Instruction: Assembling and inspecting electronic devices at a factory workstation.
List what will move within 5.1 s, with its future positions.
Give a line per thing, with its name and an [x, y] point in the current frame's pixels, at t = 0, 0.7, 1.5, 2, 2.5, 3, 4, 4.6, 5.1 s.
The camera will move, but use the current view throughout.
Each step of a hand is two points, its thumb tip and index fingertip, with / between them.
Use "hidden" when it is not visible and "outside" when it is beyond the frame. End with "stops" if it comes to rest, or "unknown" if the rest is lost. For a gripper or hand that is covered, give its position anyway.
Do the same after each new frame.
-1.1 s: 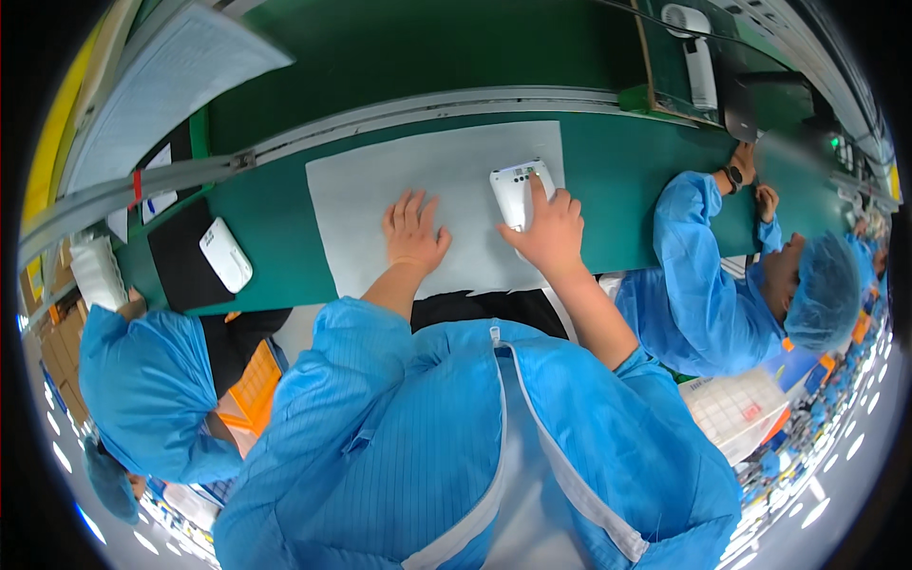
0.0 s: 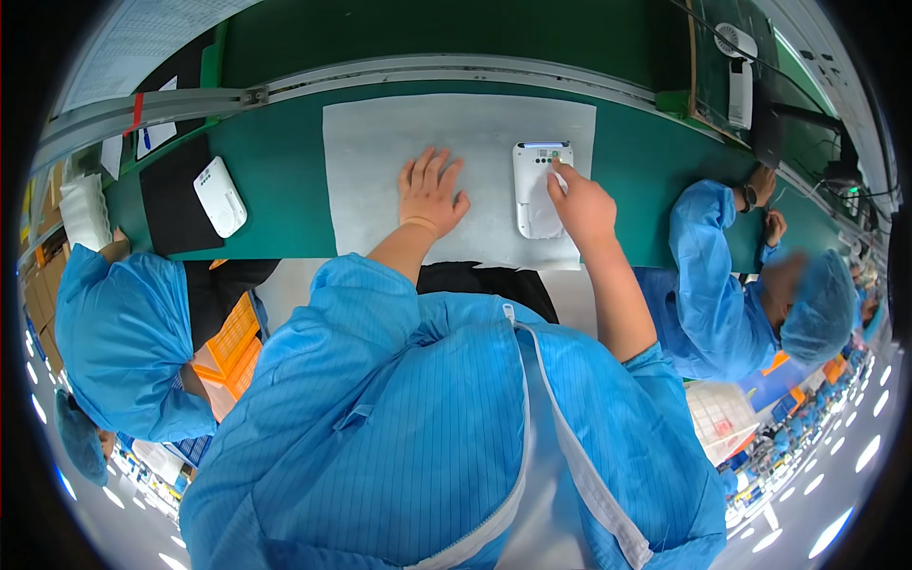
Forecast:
right hand: [553, 178]/[558, 165] [561, 166]/[567, 181] [549, 168]/[553, 179] [537, 166]/[540, 170] [530, 145]/[537, 153] [532, 148]/[537, 158] [542, 158]/[544, 168] stops

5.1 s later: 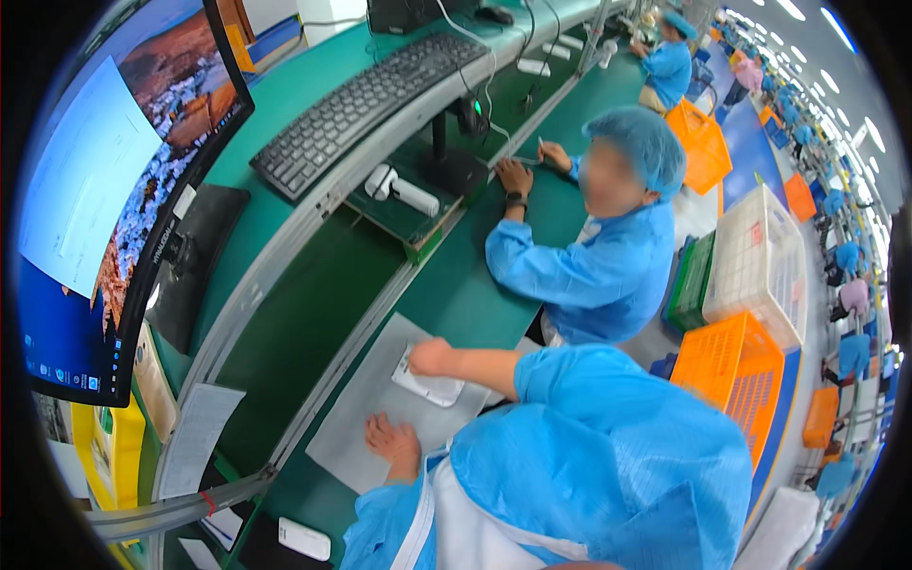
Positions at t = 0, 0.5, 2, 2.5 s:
white electronic device with label: [428, 378] [428, 378] [398, 450] [299, 541]
left hand: [404, 427]/[382, 415] [406, 429]/[383, 418] [375, 444]/[386, 436] [294, 539]/[297, 556]
right hand: [415, 368]/[423, 368] [418, 370]/[425, 370] [420, 450]/[403, 425] [461, 412]/[429, 380]

